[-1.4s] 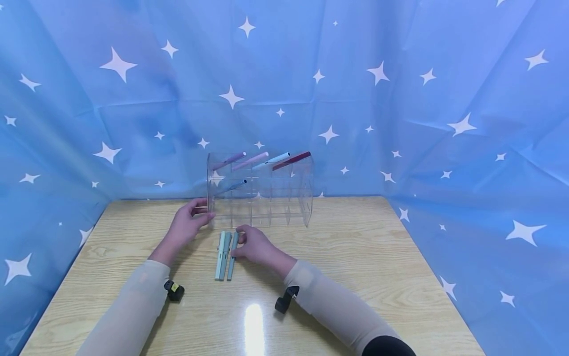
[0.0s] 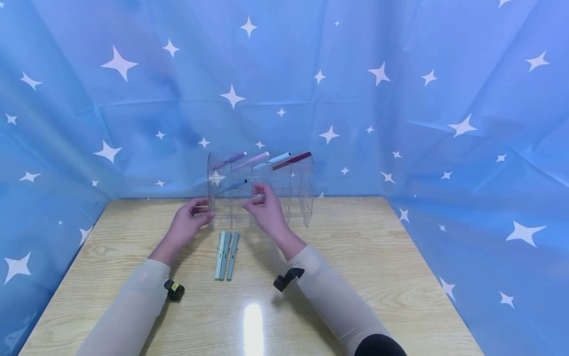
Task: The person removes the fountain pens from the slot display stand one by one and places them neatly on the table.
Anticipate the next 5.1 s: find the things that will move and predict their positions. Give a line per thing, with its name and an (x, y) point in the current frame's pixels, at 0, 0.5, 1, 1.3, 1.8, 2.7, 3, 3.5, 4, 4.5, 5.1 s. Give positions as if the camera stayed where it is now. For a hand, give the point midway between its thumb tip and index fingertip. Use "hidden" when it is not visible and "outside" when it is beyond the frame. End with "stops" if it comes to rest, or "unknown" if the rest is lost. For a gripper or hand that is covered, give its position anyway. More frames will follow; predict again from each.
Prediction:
steel-blue fountain pen: (231, 188) (231, 188) (231, 188) (230, 187) (229, 188) (219, 185) (226, 187) (230, 185) (242, 180) (253, 188) (258, 199)
right hand: (253, 194) (249, 186) (239, 187) (234, 188) (233, 188) (228, 187) (228, 185) (234, 183) (244, 179) (255, 186) (260, 196)

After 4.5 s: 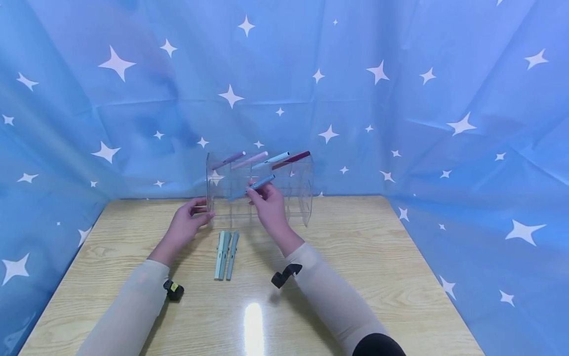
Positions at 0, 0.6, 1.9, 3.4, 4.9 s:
steel-blue fountain pen: (252, 188) (257, 199) (253, 225) (243, 254) (242, 256)
right hand: (254, 186) (259, 196) (260, 213) (248, 240) (254, 232)

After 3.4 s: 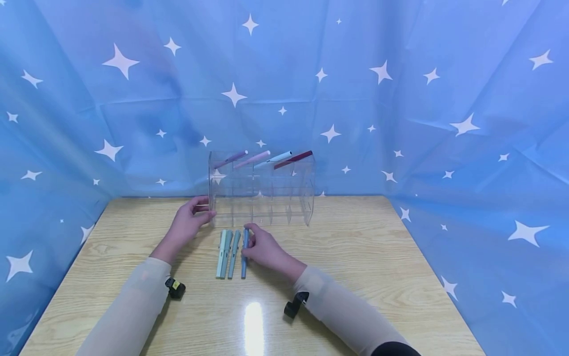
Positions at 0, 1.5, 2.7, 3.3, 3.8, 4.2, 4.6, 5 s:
right hand: (250, 239) (256, 231) (309, 173) (314, 155) (302, 157) (295, 159) stops

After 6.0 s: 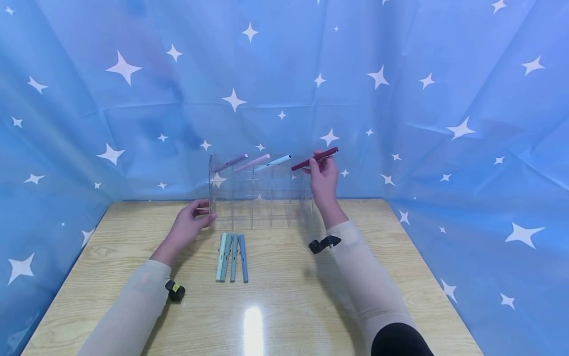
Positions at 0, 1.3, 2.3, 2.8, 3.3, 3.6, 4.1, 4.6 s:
dark red fountain pen: (315, 158) (293, 189) (279, 209) (271, 225) (266, 234) (263, 238) (258, 247) (253, 253)
right hand: (320, 156) (304, 177) (288, 197) (278, 211) (271, 220) (268, 225) (263, 234) (258, 240)

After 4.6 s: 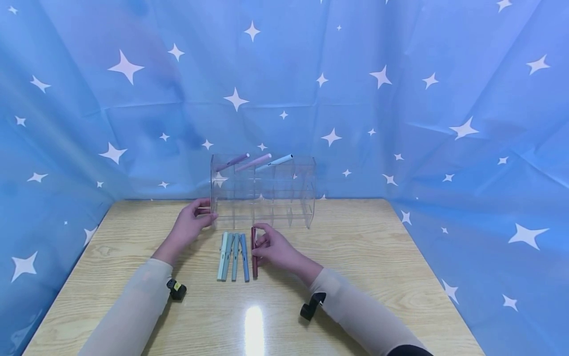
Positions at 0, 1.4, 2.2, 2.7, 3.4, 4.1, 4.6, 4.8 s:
right hand: (259, 239) (254, 245) (256, 244) (265, 226) (283, 193) (295, 164) (291, 161) (288, 161)

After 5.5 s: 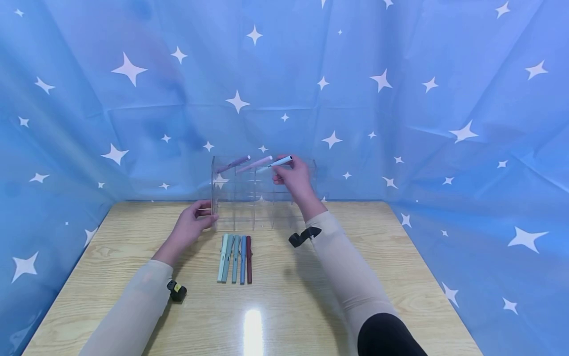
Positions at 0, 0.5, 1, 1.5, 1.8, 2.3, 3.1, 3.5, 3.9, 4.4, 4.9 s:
pale sky-blue fountain pen: (276, 163) (274, 164) (274, 163) (281, 160) (288, 159) (296, 161) (287, 184) (283, 194) (280, 202) (275, 215) (270, 224)
right hand: (281, 163) (278, 162) (278, 161) (286, 157) (294, 156) (302, 159) (299, 175) (297, 183) (295, 189) (286, 203) (279, 211)

